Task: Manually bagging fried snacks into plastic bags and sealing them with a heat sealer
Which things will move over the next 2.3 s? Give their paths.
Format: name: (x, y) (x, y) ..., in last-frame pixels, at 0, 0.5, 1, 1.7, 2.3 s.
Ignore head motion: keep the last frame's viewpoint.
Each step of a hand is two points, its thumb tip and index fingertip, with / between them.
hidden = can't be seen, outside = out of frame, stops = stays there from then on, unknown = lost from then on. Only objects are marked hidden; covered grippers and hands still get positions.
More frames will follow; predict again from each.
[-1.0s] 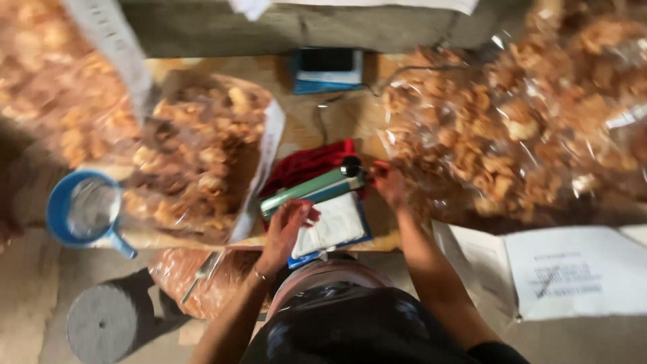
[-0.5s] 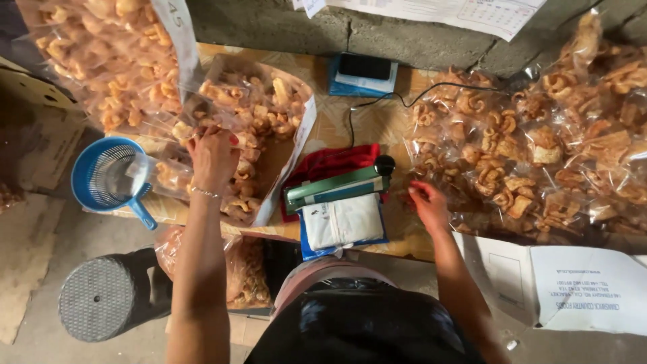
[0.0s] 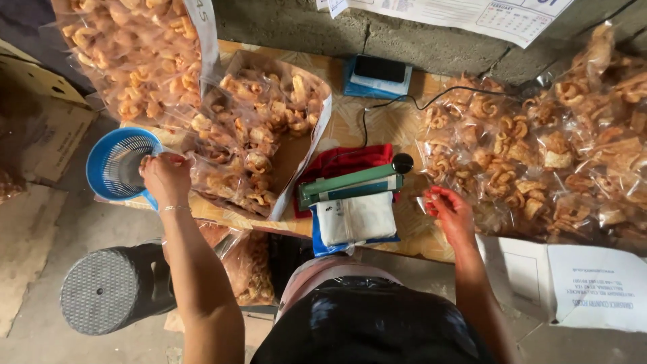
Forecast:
small clear bag of fried snacks: hidden (270, 117) (387, 208) (383, 213) (377, 212)
left hand: (193, 158)/(180, 159) (280, 140)/(290, 132) (379, 255)/(365, 185) (381, 247)/(394, 194) (359, 221)/(362, 212)
right hand: (433, 195)/(434, 187) (380, 190)/(399, 157) (373, 228)/(403, 176) (416, 200)/(410, 201) (397, 211)/(398, 215)

